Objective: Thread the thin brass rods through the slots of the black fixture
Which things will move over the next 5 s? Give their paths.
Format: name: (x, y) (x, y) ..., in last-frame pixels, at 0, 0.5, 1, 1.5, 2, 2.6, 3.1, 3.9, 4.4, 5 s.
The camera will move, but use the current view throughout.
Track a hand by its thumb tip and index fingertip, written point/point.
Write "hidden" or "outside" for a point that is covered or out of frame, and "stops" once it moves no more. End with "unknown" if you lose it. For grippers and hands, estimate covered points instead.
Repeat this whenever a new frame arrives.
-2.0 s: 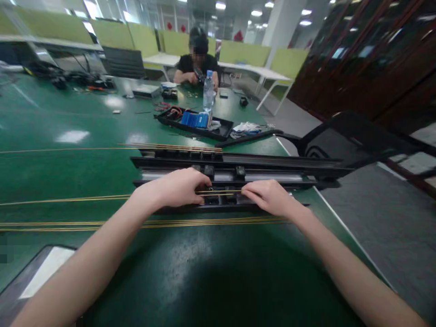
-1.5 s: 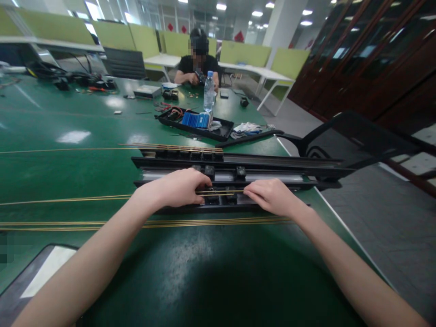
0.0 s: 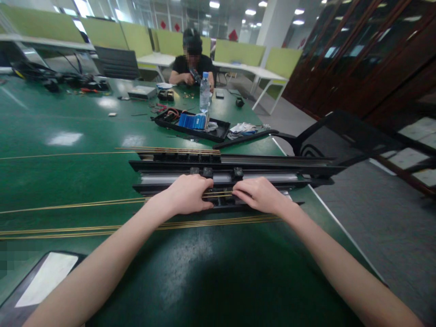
thin brass rods: (123, 202) (120, 202) (120, 204) (119, 205) (119, 205) (118, 204) (118, 204) (118, 203) (112, 206) (96, 208)
right hand: (235, 192)/(236, 195) (237, 194)/(234, 197) (235, 197)/(232, 199) (234, 196)/(232, 199) (236, 195)/(234, 200) (239, 195)/(236, 199) (243, 195)/(237, 195) (247, 195)/(239, 195) (258, 197)/(253, 198) (236, 195)/(230, 189)

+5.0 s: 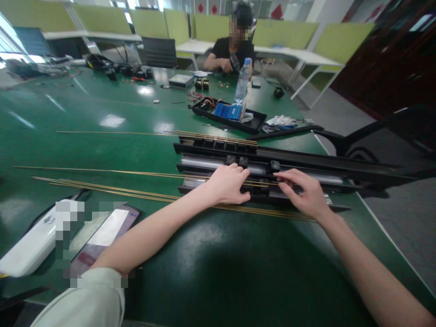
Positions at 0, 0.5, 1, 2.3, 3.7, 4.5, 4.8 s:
left hand: (250, 192)/(244, 181) (256, 193)/(244, 180) stops
right hand: (281, 184)/(273, 177) (270, 187)/(264, 184) (272, 185)/(268, 184) (285, 186)/(283, 189) (289, 187)/(287, 189) (293, 180)/(290, 188) (287, 179)/(283, 187)

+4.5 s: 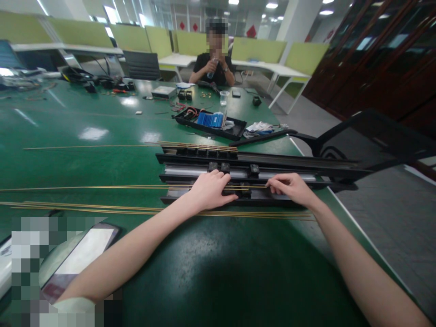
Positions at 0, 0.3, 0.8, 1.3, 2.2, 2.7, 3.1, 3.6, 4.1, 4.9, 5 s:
left hand: (238, 196)/(227, 184) (237, 196)/(226, 185) (224, 196)/(228, 178) (207, 185)/(218, 181) (200, 183)/(209, 183) (183, 183)/(179, 182) (185, 181)/(181, 179) (221, 189)/(217, 183) (231, 196)/(231, 180) (229, 194)/(228, 183) (228, 194)/(227, 183)
right hand: (268, 181)/(267, 188) (262, 181)/(261, 188) (253, 189)/(252, 192) (253, 188)/(251, 193) (253, 187)/(253, 194) (253, 187)/(253, 195) (253, 187)/(253, 195) (254, 186)/(257, 197) (254, 189)/(248, 188) stops

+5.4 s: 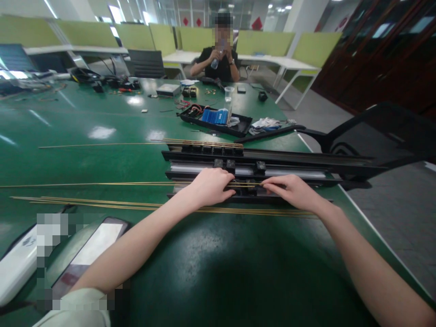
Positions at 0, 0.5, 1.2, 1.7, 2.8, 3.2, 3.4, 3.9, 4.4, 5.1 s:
right hand: (265, 186)/(260, 187) (268, 186)/(264, 189) (273, 185)/(272, 193) (275, 186)/(274, 195) (278, 187)/(274, 194) (281, 188)/(277, 194) (281, 188)/(278, 195) (283, 188)/(275, 191) (278, 183)/(274, 189) (260, 185)/(253, 180)

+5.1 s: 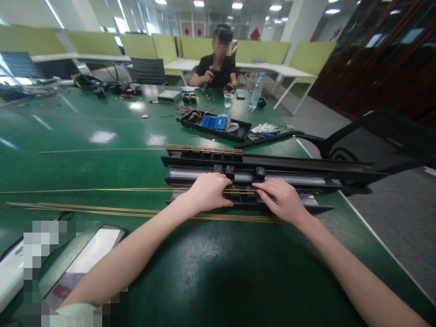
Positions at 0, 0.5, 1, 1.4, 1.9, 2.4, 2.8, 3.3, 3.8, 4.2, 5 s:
right hand: (260, 192)/(252, 187) (261, 194)/(251, 186) (260, 192)/(256, 191) (260, 190)/(258, 194) (266, 191)/(261, 194) (275, 192)/(261, 189) (280, 193)/(265, 188) (281, 192)/(271, 191) (283, 191)/(277, 194) (283, 192)/(280, 195) (293, 195)/(293, 200)

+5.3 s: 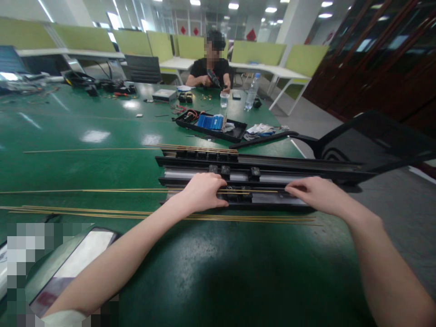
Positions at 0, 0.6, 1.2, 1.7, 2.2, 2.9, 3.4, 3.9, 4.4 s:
right hand: (286, 188)/(285, 191) (257, 192)/(252, 193) (258, 192)/(254, 191) (263, 191)/(259, 193) (270, 192)/(269, 197) (280, 193)/(279, 202) (291, 195)/(295, 200) (266, 190)/(257, 186) (256, 191)/(253, 192)

